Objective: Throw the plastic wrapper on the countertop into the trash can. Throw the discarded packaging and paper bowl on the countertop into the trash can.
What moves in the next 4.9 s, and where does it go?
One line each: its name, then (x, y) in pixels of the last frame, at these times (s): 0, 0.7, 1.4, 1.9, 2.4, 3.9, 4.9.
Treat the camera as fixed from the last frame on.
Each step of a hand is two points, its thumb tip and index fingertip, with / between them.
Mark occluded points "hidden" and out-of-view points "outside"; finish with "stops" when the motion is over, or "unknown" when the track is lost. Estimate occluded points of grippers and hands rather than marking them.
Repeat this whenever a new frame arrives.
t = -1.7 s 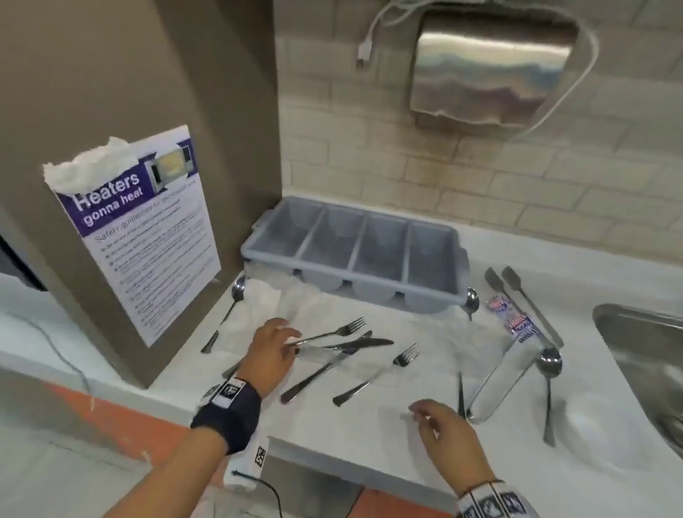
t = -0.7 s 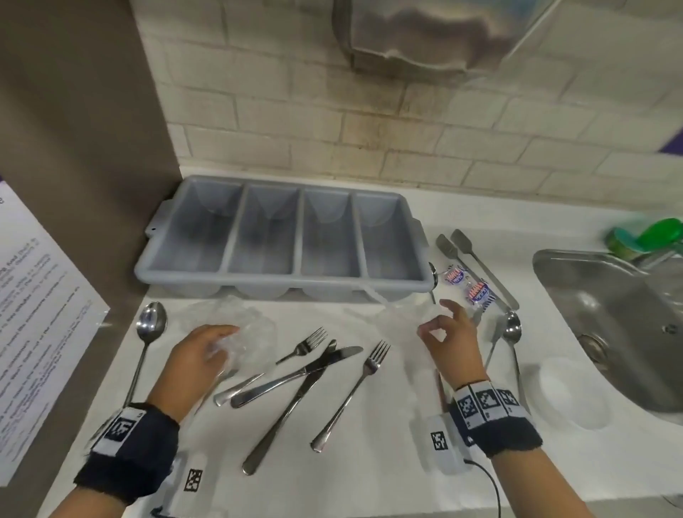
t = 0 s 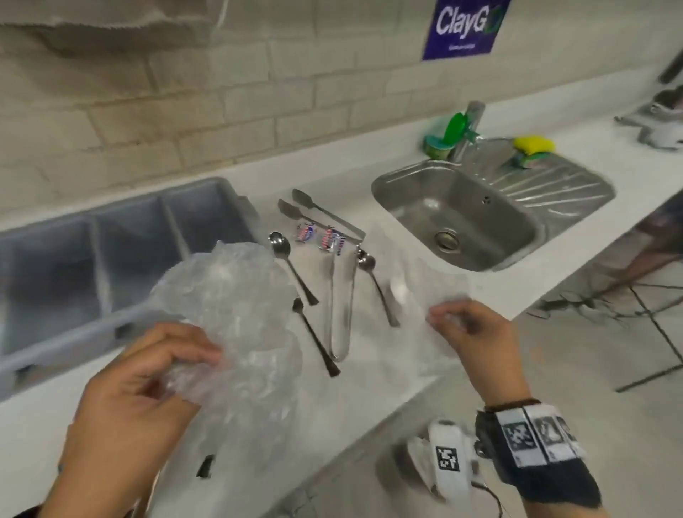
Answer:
crumpled clear plastic wrapper: (229, 331) (508, 411) (436, 458) stops
thin clear plastic wrapper: (422, 299) outside outside (501, 487) (493, 449) hidden hidden
red and blue printed packaging: (322, 237) (322, 237) (322, 237) (322, 237) (322, 237) (332, 244) (496, 459)
white paper bowl: (425, 294) (425, 294) (425, 294) (425, 294) (425, 294) (492, 322) outside
left hand: (231, 388)/(227, 369) (528, 432)/(535, 422) (436, 478)/(438, 472) unknown
right hand: (427, 320)/(428, 319) outside outside unknown

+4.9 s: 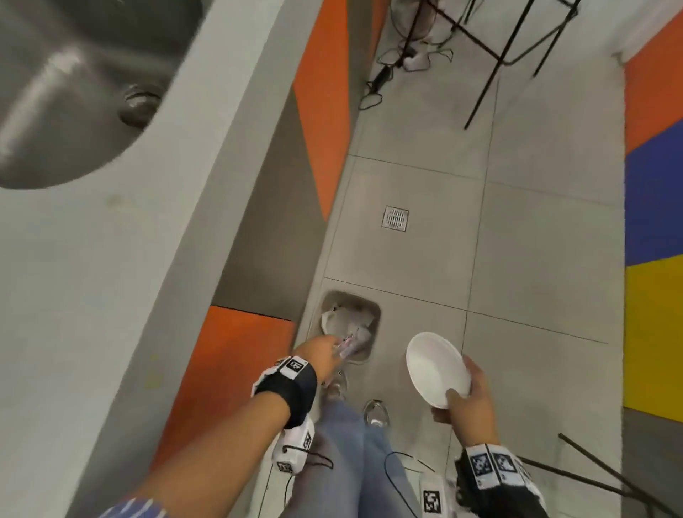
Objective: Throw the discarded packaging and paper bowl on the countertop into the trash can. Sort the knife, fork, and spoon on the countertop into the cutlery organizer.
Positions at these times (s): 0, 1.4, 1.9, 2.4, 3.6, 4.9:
white paper bowl: (438, 370) (327, 326) hidden hidden hidden hidden

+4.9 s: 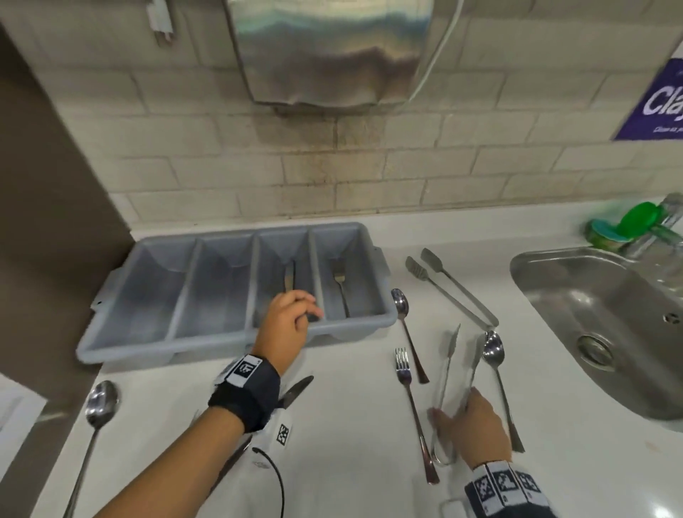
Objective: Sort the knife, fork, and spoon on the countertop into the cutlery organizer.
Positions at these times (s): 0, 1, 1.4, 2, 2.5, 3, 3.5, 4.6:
steel table knife: (286, 399) (286, 399) (286, 399) (286, 399) (286, 399) (286, 399) (286, 399) (273, 430)
steel fork: hidden (166, 465) (169, 461) (312, 303) (347, 279) (343, 291) hidden hidden
steel fork: (414, 411) hidden hidden (405, 387) (402, 391) (371, 389) (340, 282) (344, 289)
steel serving tongs: (457, 390) (220, 281) (232, 276) (231, 286) stops
steel spoon: (409, 333) (409, 333) (409, 333) (409, 333) (409, 333) (409, 333) hidden (412, 352)
left hand: (296, 315)/(318, 320) (165, 485)/(190, 450) (161, 473)/(165, 464) (303, 318)/(315, 301) (352, 297)/(357, 298) (227, 396)/(252, 380) (166, 476)/(185, 458) (232, 460)/(239, 453)
right hand: (427, 412)/(455, 407) (205, 301)/(223, 299) (197, 307)/(215, 277) (391, 425)/(400, 400) (417, 429)/(426, 431) (404, 421)/(393, 421) (340, 298)/(347, 294) (416, 367)/(414, 367)

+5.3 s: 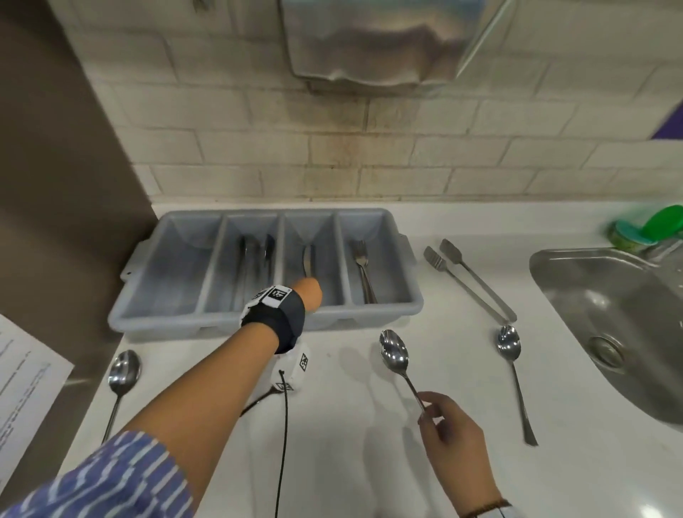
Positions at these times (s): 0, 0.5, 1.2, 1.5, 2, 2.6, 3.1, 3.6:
steel fork: (261, 398) (261, 398) (261, 398) (261, 398) (261, 398) (261, 398) (277, 393) (401, 381)
steel spoon: (406, 374) (297, 323) (192, 275) stops
steel spoon: (116, 401) (116, 401) (116, 401) hidden hidden hidden (199, 275) (199, 275)

